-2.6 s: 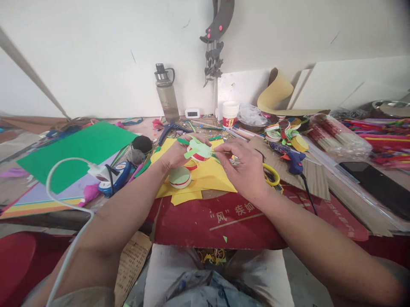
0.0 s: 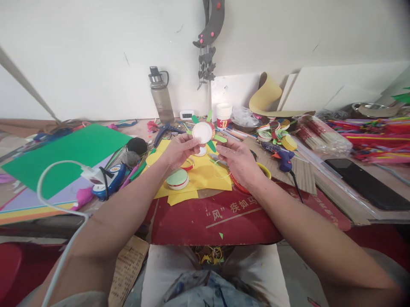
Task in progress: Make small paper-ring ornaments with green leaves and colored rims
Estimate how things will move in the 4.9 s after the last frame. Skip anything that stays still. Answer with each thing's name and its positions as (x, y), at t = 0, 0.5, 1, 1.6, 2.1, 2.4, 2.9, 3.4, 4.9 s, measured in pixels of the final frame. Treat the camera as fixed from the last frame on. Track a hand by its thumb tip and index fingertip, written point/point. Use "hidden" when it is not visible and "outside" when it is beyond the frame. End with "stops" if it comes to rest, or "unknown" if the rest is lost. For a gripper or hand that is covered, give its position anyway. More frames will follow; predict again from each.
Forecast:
right hand: (213, 147)/(210, 142) (213, 145)/(210, 137) (216, 148)/(211, 142) (212, 149)/(210, 143) (212, 151)/(213, 140) (215, 150)/(212, 140) (214, 152)/(220, 149) (214, 153)/(216, 149) (220, 137)/(216, 142)

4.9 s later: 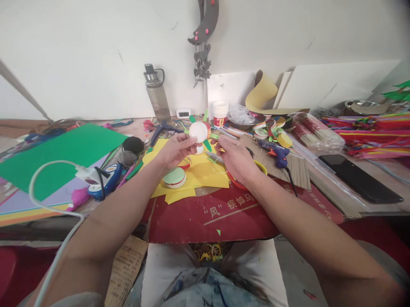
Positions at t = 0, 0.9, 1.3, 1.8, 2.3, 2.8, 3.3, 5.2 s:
white paper-ring ornament with green leaves: (199, 131) (201, 136) (186, 123) (204, 134) (203, 146) (209, 148) (197, 136) (184, 129)
left hand: (197, 139)/(195, 142) (199, 142)/(195, 143) (189, 128)/(182, 134) (204, 145)/(200, 141) (204, 156)/(202, 134) (204, 156)/(208, 146) (198, 140)/(195, 133) (186, 132)/(181, 125)
right hand: (216, 135)/(212, 140) (215, 138)/(214, 142) (209, 142)/(214, 152) (202, 145)/(212, 129) (210, 147)/(213, 120) (219, 151)/(215, 123) (209, 146)/(220, 117) unknown

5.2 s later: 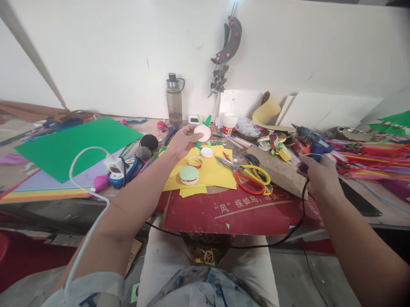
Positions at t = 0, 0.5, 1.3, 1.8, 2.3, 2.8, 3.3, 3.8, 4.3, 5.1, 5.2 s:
white paper-ring ornament with green leaves: (202, 132) (200, 135) (209, 137) (208, 137) (208, 138) (209, 137) (202, 133) (199, 131) (200, 128) (194, 123) (195, 125)
blue hot glue gun: hidden (250, 135) (253, 140) (253, 140) (254, 141) (253, 141) (262, 140) (283, 158) (281, 165) stops
thin pale paper ring: hidden (250, 157) (250, 164) (250, 164) (250, 164) (251, 163) (258, 162) (282, 171) hidden hidden hidden
left hand: (205, 135)/(199, 129) (206, 141)/(198, 133) (211, 146)/(202, 136) (211, 145)/(202, 136) (211, 144)/(203, 135) (210, 144)/(203, 135) (206, 137)/(198, 129) (204, 135)/(196, 126) (203, 131)/(192, 125) (194, 125)/(187, 120) (196, 127)/(188, 121)

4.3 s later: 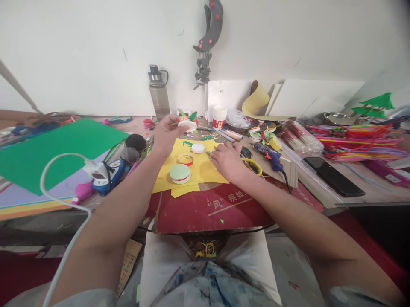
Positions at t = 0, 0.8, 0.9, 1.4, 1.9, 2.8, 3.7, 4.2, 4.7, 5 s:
white paper-ring ornament with green leaves: (187, 125) (180, 120) (182, 121) (175, 116) (188, 129) (183, 124) (177, 121) (178, 121) (180, 121) (182, 120)
thin pale paper ring: hidden hidden hidden hidden hidden (229, 206) (226, 210) (224, 213) (216, 193) (214, 227)
left hand: (190, 127)/(178, 122) (181, 122)/(172, 116) (183, 123)/(174, 117) (178, 119)/(168, 115) (193, 136)/(183, 127) (185, 125)/(178, 118) (180, 123)/(172, 117) (180, 121)/(172, 119) (181, 122)/(175, 116) (182, 122)/(176, 114)
right hand: (214, 156)/(213, 161) (214, 159)/(212, 163) (214, 161)/(212, 163) (211, 160)/(211, 161) (216, 150)/(211, 151) (227, 182)/(207, 178) (237, 247)/(209, 239) (227, 223)/(206, 218) (196, 186)/(193, 184) (210, 206)/(192, 207)

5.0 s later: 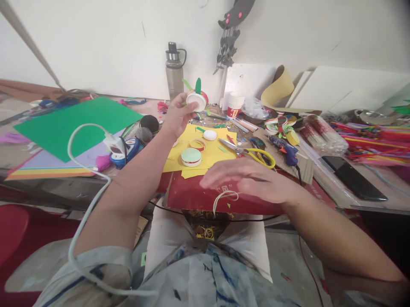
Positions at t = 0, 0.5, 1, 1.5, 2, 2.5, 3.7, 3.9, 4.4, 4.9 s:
white paper-ring ornament with green leaves: (197, 101) (194, 98) (194, 97) (191, 97) (192, 98) (200, 110) (207, 119) (204, 119) (209, 124) (214, 131)
light green paper leaf: (222, 151) (222, 151) (222, 151) (222, 151) hidden hidden (221, 142) (223, 129) (227, 122) (228, 123)
left hand: (197, 104)/(191, 95) (195, 101)/(189, 93) (194, 101)/(188, 92) (192, 100)/(186, 92) (193, 101)/(188, 94) (202, 113)/(193, 106) (209, 123)/(201, 116) (208, 126)/(200, 117) (212, 130)/(207, 121) (217, 134)/(214, 129)
right hand: (224, 182)/(203, 184) outside/(198, 296) (205, 252)/(198, 248) (198, 198)/(201, 199) (220, 148)/(221, 147) (224, 146)/(222, 148) (223, 145)/(218, 140) (226, 140)/(219, 132) (238, 132)/(227, 124) (232, 123)/(232, 123)

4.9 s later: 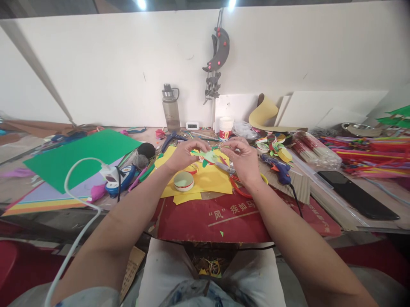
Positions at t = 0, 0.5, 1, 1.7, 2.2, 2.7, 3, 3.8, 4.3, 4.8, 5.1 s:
light green paper leaf: (215, 148) (215, 150) (215, 151) (220, 149) (221, 148) (222, 145) stops
right hand: (221, 148)/(221, 148) (217, 152)/(219, 152) (216, 153)/(217, 154) (216, 151)/(218, 152) (215, 152)/(219, 157) (221, 144)/(220, 149) (221, 144)/(223, 153) (222, 144)/(225, 151) (221, 144)/(222, 150) (218, 146)/(222, 152) (216, 148)/(221, 154)

